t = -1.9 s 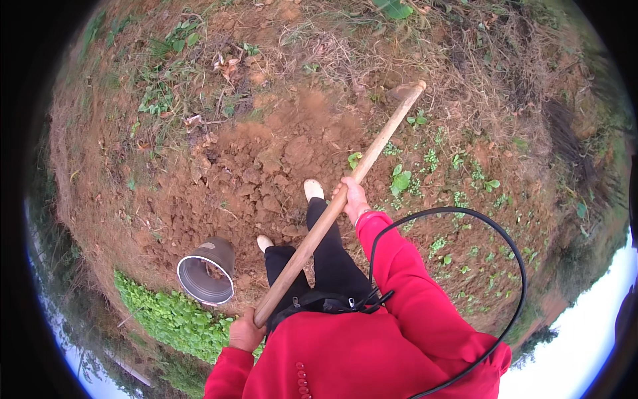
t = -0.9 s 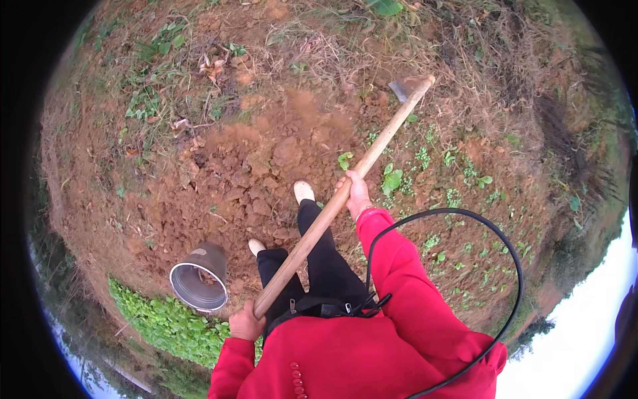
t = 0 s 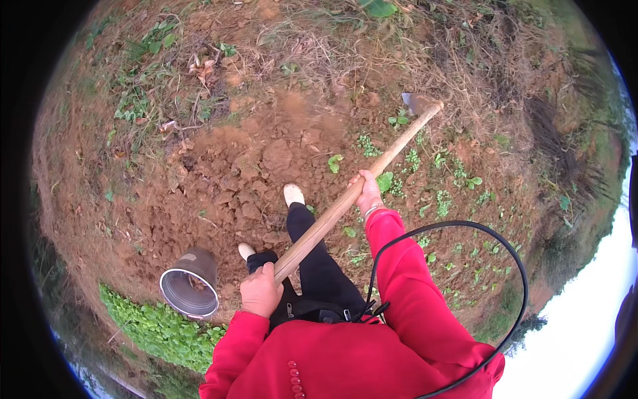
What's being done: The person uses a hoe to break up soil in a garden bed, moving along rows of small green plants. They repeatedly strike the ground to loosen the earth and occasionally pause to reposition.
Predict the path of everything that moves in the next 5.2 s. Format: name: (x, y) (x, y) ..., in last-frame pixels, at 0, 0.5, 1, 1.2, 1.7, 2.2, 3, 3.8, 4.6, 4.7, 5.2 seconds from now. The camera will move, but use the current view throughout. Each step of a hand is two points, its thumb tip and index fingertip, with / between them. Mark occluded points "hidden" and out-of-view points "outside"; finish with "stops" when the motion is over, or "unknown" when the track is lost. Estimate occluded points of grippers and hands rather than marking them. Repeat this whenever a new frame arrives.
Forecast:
long wooden-handled hoe: (365, 182) (364, 179) (351, 192) (365, 183) (340, 223) (342, 232) (383, 176) (276, 246) (364, 183) (350, 177) (270, 236)
left hand: (277, 283)/(269, 270) (266, 290)/(258, 276) (262, 310)/(253, 295) (269, 291)/(261, 274) (244, 320)/(239, 305) (233, 320)/(230, 306) (266, 298)/(257, 289) (248, 375)/(240, 369) (267, 287)/(259, 277) (270, 286)/(260, 275) (254, 344)/(243, 335)
right hand: (361, 169)/(361, 175) (353, 174)/(354, 180) (344, 186)/(343, 192) (358, 175)/(358, 182) (333, 211)/(332, 216) (331, 225)/(332, 231) (347, 196)/(353, 193) (258, 280)/(259, 281) (340, 181)/(348, 179) (346, 154)/(350, 156) (272, 221)/(274, 227)

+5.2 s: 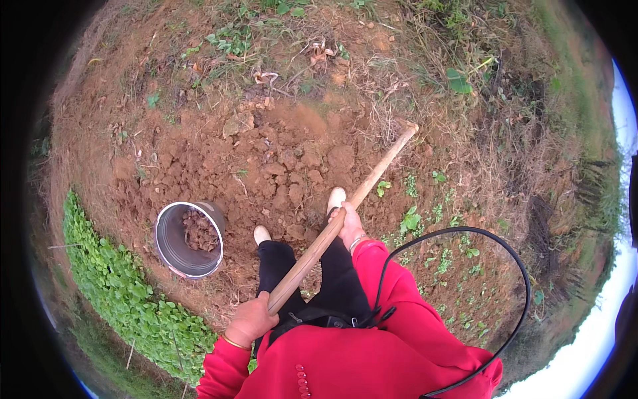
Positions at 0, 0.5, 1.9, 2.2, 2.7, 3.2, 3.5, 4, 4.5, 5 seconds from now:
long wooden-handled hoe: (351, 205) (325, 236) (398, 174) (386, 181) (351, 215) (401, 179) (347, 214) (398, 170) (323, 172) (288, 199)
left hand: (275, 317)/(264, 303) (224, 349)/(217, 342) (361, 289)/(350, 273) (318, 298)/(316, 280) (250, 341)/(239, 332) (281, 301)/(271, 288) (260, 350)/(248, 342) (278, 291)/(272, 281) (269, 316)/(263, 307) (261, 347)/(254, 328)
right hand: (342, 201)/(340, 207) (289, 259)/(290, 262) (390, 165)/(388, 170) (375, 178)/(374, 183) (324, 230)/(325, 232) (390, 174)/(390, 180) (329, 220)/(329, 224) (374, 175)/(374, 178) (308, 182)/(310, 186) (295, 175)/(298, 179)

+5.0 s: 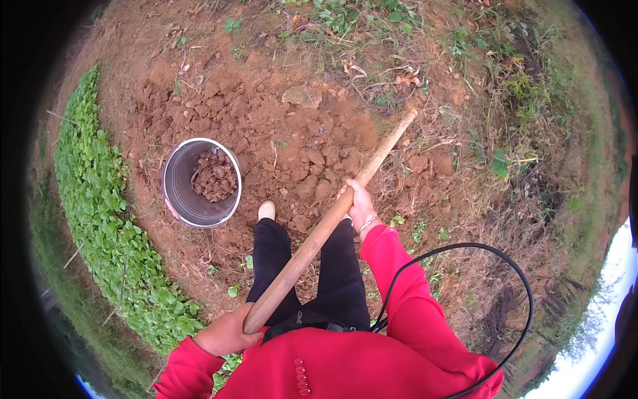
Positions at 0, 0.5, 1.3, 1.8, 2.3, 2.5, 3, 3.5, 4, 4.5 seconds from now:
long wooden-handled hoe: (344, 202) (324, 242) (322, 234) (363, 229) (431, 172) (334, 195) (324, 232) (403, 150) (314, 190) (328, 205)
left hand: (263, 337)/(258, 314) (204, 357)/(198, 350) (218, 358)/(212, 348) (238, 327)/(233, 317) (294, 255)/(291, 244) (247, 313)/(242, 303) (230, 354)/(224, 349) (280, 275)/(273, 263) (263, 339)/(257, 334) (256, 344)/(249, 338)
right hand: (348, 179)/(348, 184) (290, 259)/(290, 262) (310, 231)/(310, 235) (342, 231)/(341, 234) (425, 161)/(424, 166) (316, 200)/(317, 203) (285, 265)/(285, 267) (367, 164)/(372, 166) (297, 206)/(299, 209) (288, 246)/(293, 249)

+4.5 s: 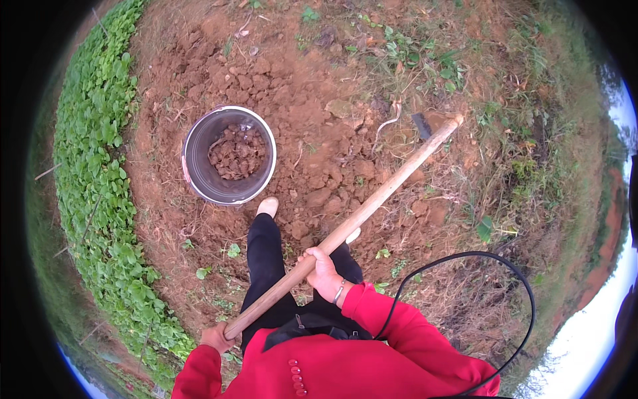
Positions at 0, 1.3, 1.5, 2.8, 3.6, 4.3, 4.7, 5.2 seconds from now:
long wooden-handled hoe: (353, 222) (322, 183) (319, 191) (312, 200) (418, 182) (358, 173) (388, 172) (353, 225)
left hand: (234, 338)/(227, 329) (274, 318)/(271, 307) (274, 324)/(268, 313) (234, 346)/(228, 334) (254, 275)/(250, 262) (289, 293)/(283, 284) (356, 290)/(348, 280) (225, 317)/(219, 305)
right hand: (307, 249)/(309, 253) (319, 161)/(321, 167) (316, 173)/(317, 177) (290, 209)/(291, 213) (376, 191)/(379, 191) (335, 190)/(336, 193) (383, 145)/(381, 151) (312, 238)/(312, 241)

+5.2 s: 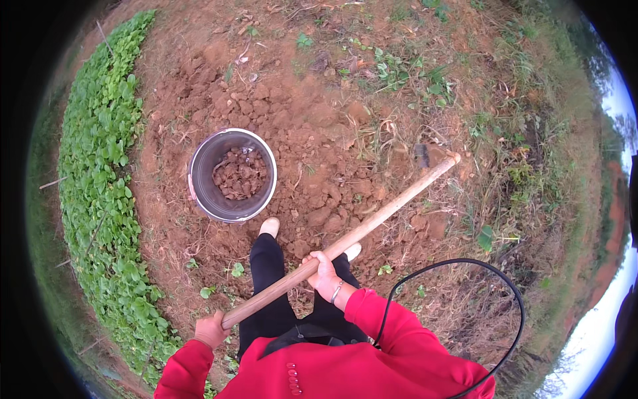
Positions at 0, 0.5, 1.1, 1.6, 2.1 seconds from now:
long wooden-handled hoe: (352, 237) (473, 181) (353, 190) (389, 183) (342, 229)
left hand: (229, 329)/(222, 317) (322, 250)/(320, 235) (294, 305)/(289, 298) (372, 269)/(373, 267) (230, 364)/(230, 355)
right hand: (312, 251)/(313, 255) (441, 181)/(444, 181) (325, 214)/(326, 218) (378, 165)/(376, 170) (312, 245)/(312, 248)

